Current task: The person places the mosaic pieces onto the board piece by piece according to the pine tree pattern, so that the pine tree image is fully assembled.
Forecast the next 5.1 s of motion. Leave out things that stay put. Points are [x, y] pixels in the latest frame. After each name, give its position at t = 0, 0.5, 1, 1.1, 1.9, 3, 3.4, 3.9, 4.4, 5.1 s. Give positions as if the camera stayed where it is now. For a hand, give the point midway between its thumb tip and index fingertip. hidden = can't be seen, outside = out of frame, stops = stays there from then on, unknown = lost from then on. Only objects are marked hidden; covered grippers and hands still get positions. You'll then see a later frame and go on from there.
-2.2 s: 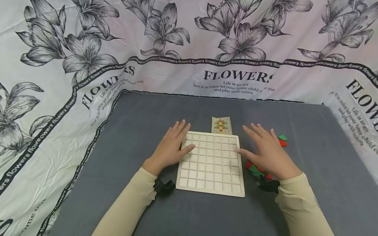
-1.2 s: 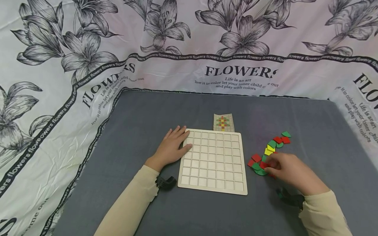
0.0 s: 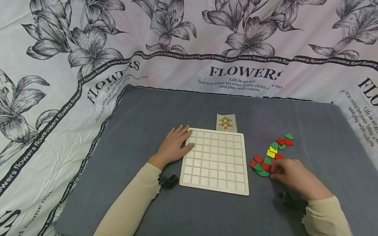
red triangle mosaic piece: hidden hidden [241, 148] [236, 145] [216, 137] stops
right hand: [273, 175] [261, 161] [244, 148] [239, 145] [219, 135] [216, 137] [221, 134] [239, 129] [260, 127] [280, 136]

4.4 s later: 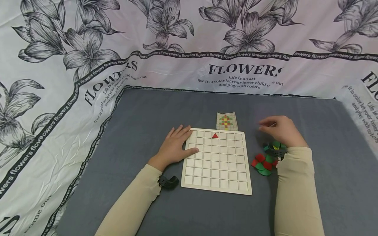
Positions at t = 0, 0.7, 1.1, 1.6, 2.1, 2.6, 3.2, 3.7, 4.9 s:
red square mosaic piece: [282, 140] [282, 140] [282, 139] [280, 137] [263, 127] [234, 129] [216, 140] stops
right hand: [261, 126] [281, 134] [284, 140] [281, 138] [266, 127] [238, 129] [220, 139] [218, 140] [241, 138]

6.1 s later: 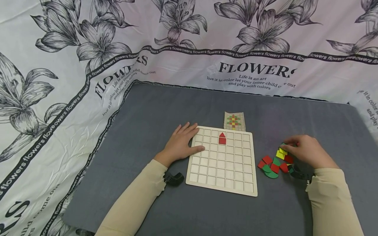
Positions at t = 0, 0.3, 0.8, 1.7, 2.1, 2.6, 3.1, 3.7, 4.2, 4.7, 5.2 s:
green quarter-circle mosaic piece: [283, 146] [282, 144] [275, 143] [242, 140] [233, 140] [230, 141] stops
right hand: [283, 145] [282, 145] [275, 143] [244, 138] [235, 138] [232, 140] [231, 141] [243, 140] [265, 139] [283, 140] [286, 144]

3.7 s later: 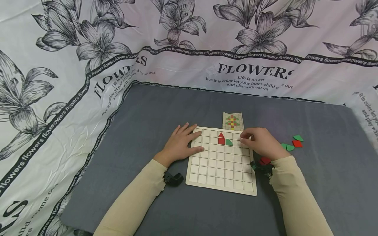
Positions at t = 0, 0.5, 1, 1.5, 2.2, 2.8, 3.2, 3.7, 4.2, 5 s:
green quarter-circle mosaic piece: [283, 146] [283, 146] [283, 146] [283, 146] [280, 144] [263, 139] [245, 135] [227, 135] [214, 139] [213, 141]
right hand: [242, 140] [263, 139] [281, 140] [284, 144] [282, 144] [265, 139] [249, 135] [231, 133] [217, 137] [215, 139]

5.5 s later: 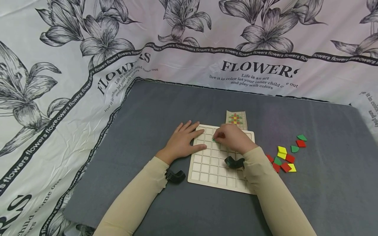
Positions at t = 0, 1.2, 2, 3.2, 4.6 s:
yellow square mosaic piece: [282, 149] [282, 149] [282, 149] [265, 146] [223, 146]
right hand: [217, 139] [249, 143] [281, 144] [268, 145] [225, 145]

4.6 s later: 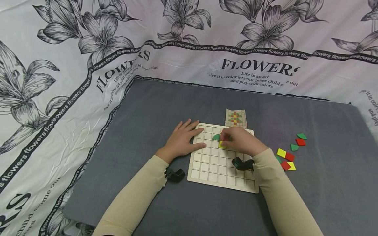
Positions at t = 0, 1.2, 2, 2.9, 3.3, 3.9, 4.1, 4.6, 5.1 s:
red square mosaic piece: [268, 158] [268, 158] [268, 158] [268, 158] [268, 158] [265, 156] [264, 155] [258, 150] [241, 145]
right hand: [224, 144] [226, 145] [235, 146] [258, 151] [266, 155] [266, 156] [265, 156] [259, 148] [243, 143]

